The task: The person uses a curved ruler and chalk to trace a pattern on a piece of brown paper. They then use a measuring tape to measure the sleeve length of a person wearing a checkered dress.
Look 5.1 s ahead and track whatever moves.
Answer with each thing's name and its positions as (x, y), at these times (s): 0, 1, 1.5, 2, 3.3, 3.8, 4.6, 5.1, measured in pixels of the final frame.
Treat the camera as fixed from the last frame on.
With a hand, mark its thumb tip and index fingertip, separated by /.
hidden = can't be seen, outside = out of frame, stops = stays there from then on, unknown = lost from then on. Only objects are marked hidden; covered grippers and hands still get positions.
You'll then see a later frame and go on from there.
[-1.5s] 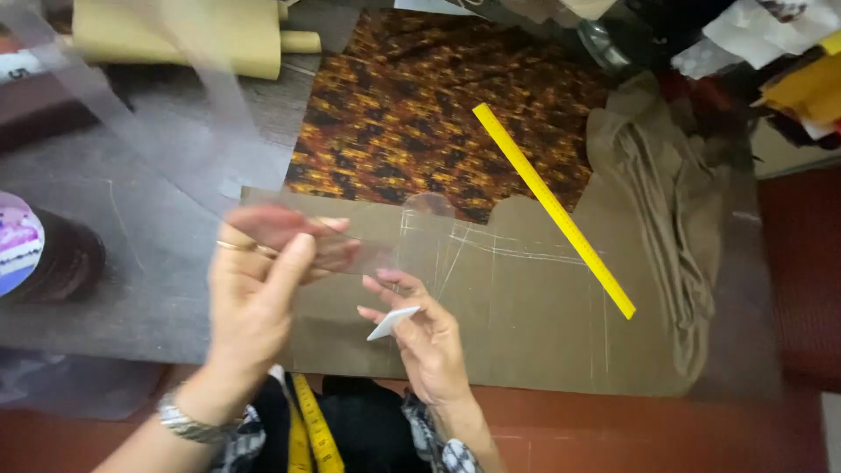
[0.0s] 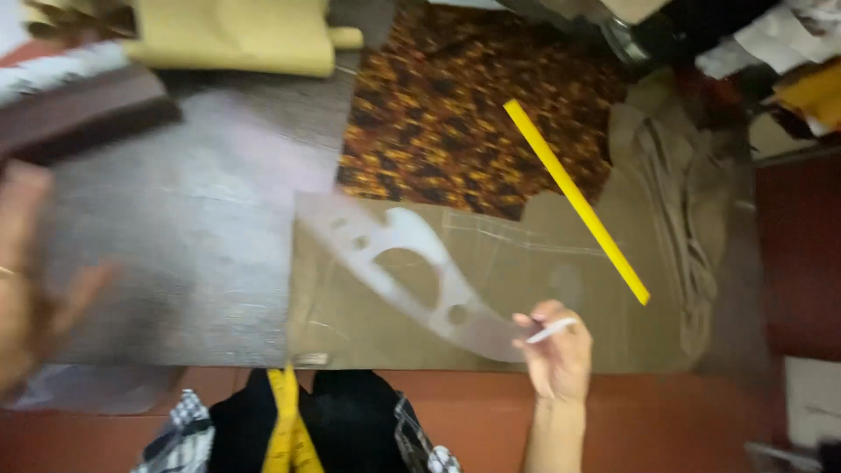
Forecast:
clear plastic curved ruler: (348, 234) (302, 220) (254, 214) (265, 219) (257, 215) (258, 212) (249, 198) (246, 201)
white square tailor's chalk: (551, 330) (504, 234) (513, 232) (505, 228) (483, 224) (484, 224) (468, 231) (466, 233)
left hand: (104, 268)/(37, 184) (393, 255)/(402, 203) (326, 213)/(323, 186) (326, 221)/(321, 198) (327, 220)/(327, 196) (321, 222)/(321, 196) stops
right hand: (555, 327)/(543, 324) (505, 231)/(499, 223) (516, 230)/(513, 231) (508, 224)/(504, 227) (483, 221)/(478, 223) (486, 221)/(479, 224) (470, 226)/(467, 233) (467, 228)/(463, 234)

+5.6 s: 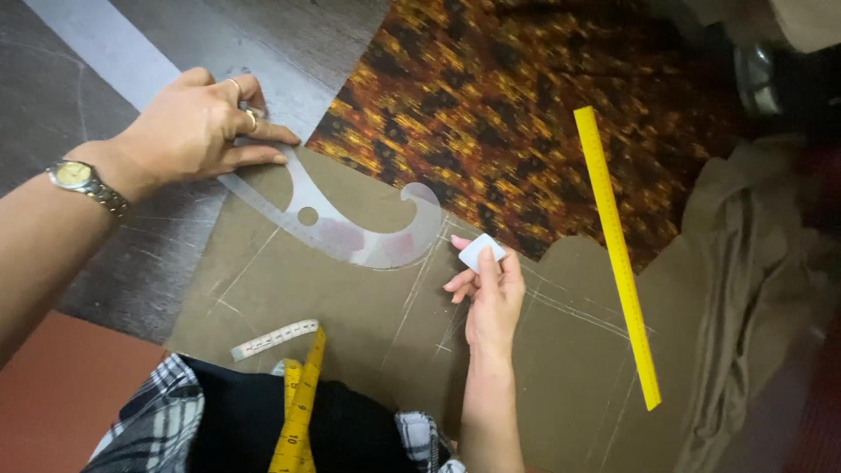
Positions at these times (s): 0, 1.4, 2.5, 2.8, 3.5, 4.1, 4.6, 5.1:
white square tailor's chalk: (482, 254) (453, 255) stops
left hand: (278, 167)/(294, 140) (290, 164)/(290, 129) (296, 180)/(298, 138) (331, 249)/(339, 240) (274, 215)/(296, 211) (274, 212)/(301, 199) (247, 197)/(312, 182) (236, 197)/(320, 186)
right hand: (488, 249)/(477, 252) (457, 251)/(452, 262) (455, 250)/(451, 260) stops

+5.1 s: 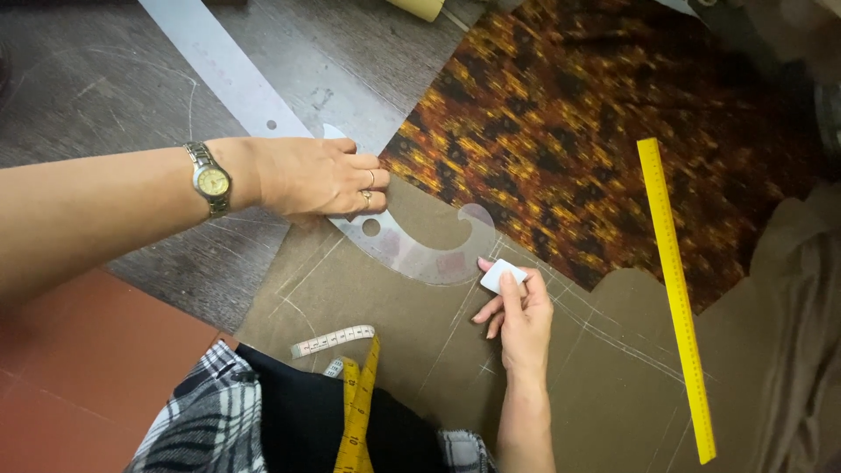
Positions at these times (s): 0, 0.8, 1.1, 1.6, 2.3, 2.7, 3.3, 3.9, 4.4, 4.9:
white square tailor's chalk: (502, 277) (503, 277) (504, 277) (516, 276) (504, 270) (500, 266) (501, 276) (487, 279) (474, 295) (466, 289)
left hand: (306, 204)/(381, 200) (306, 210)/(383, 207) (342, 208)/(369, 208) (446, 273)/(449, 267) (436, 267)/(461, 267) (450, 267)/(465, 268) (445, 258)/(461, 266) (425, 266)/(456, 269) (416, 262)/(455, 269) (410, 263)/(459, 271)
right hand: (510, 274)/(504, 276) (508, 274)/(504, 275) (507, 274)/(502, 275) (521, 273)/(514, 274) (504, 272)/(515, 254) (502, 268)/(508, 253) (506, 280)/(516, 261) (493, 280)/(501, 268) (476, 300)/(495, 290) (473, 291)/(485, 284)

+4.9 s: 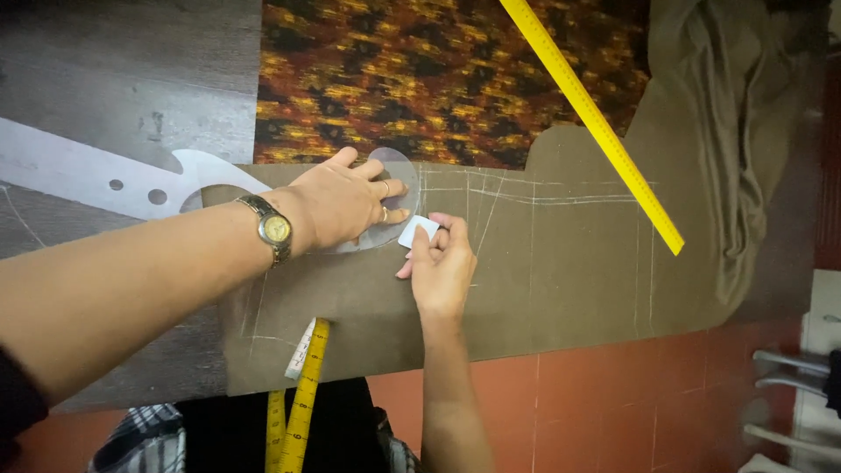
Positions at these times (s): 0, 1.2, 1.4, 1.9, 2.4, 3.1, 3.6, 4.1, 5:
clear plastic curved ruler: (117, 183) (125, 179) (119, 188) (122, 208) (193, 383) (42, 319) (10, 189) (13, 213) (13, 213)
white square tailor's chalk: (418, 233) (443, 313) (493, 308) (526, 279) (541, 256) (487, 250) (454, 253) (413, 257) (292, 275)
left hand: (354, 239)/(403, 219) (310, 250)/(312, 198) (282, 247)/(283, 197) (303, 206)/(269, 207) (362, 264)/(351, 272) (78, 216)/(86, 214) (88, 56)/(47, 23) (42, 291)/(7, 254) outside
right hand: (424, 231)/(432, 218) (449, 314)/(450, 299) (501, 309)/(504, 295) (537, 279)/(534, 264) (545, 265)/(547, 250) (494, 255)/(494, 246) unknown

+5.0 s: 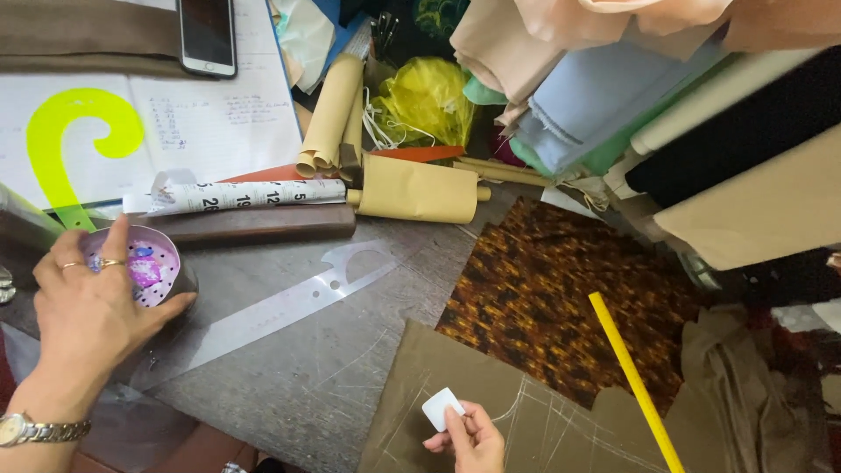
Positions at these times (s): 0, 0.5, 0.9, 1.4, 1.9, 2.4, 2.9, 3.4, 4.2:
white square tailor's chalk: (443, 409) (433, 407) (444, 412) (458, 416) (465, 416) (467, 413) (467, 411) (447, 404) (434, 418)
round container with perforated purple top: (142, 269) (148, 268) (154, 276) (324, 359) (336, 305) (337, 303) (335, 303) (342, 306) (331, 310)
left hand: (190, 303)/(119, 217) (187, 304)/(131, 214) (171, 299)/(177, 295) (339, 413)/(354, 314) (351, 351)/(363, 267) (353, 348)/(364, 265) (352, 349)/(362, 265) (357, 353)/(364, 268) (334, 362)/(360, 278)
right hand: (449, 409)/(444, 407) (442, 409)/(435, 406) (451, 414)/(444, 414) (464, 419)/(458, 417) (472, 417)/(465, 415) (473, 415)/(465, 413) (474, 414)/(466, 410) (456, 407)/(447, 408) (443, 416)/(434, 418)

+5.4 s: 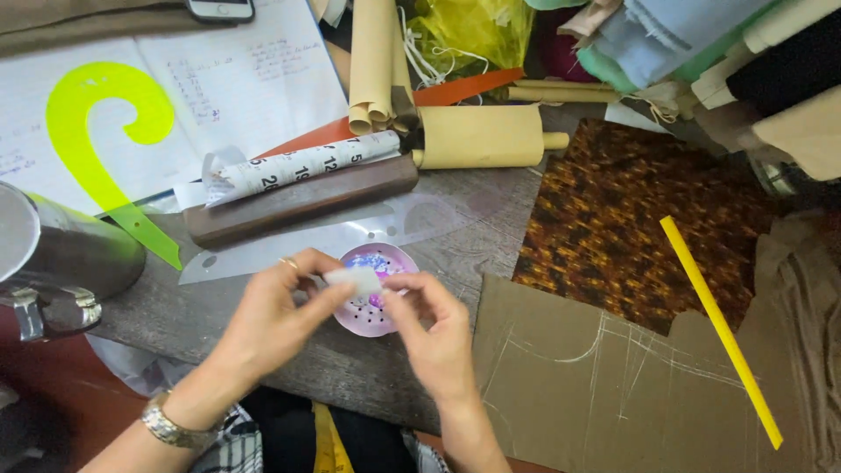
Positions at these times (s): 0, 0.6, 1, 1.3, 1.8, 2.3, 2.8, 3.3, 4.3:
white square tailor's chalk: (353, 281) (298, 262) (322, 258) (332, 268) (339, 270) (341, 269) (346, 272) (345, 268) (341, 278)
small razor blade: hidden (354, 280) (366, 287) (385, 265) (388, 257) (392, 256) (393, 255) (388, 270) (385, 268)
left hand: (354, 288)/(351, 283) (299, 265)/(296, 260) (325, 269)/(328, 257) (339, 273)/(341, 258) (325, 258)/(345, 255) (324, 264)/(341, 238) (341, 283)/(347, 261) (336, 274)/(344, 242) (345, 285)/(348, 248)
right hand: (385, 295)/(382, 284) (350, 301)/(360, 276) (368, 290)/(375, 293) (400, 265)/(402, 243) (397, 265)/(399, 252) (395, 264)/(396, 261) (396, 263)/(397, 264) (386, 272)/(390, 274) (383, 269)/(384, 273)

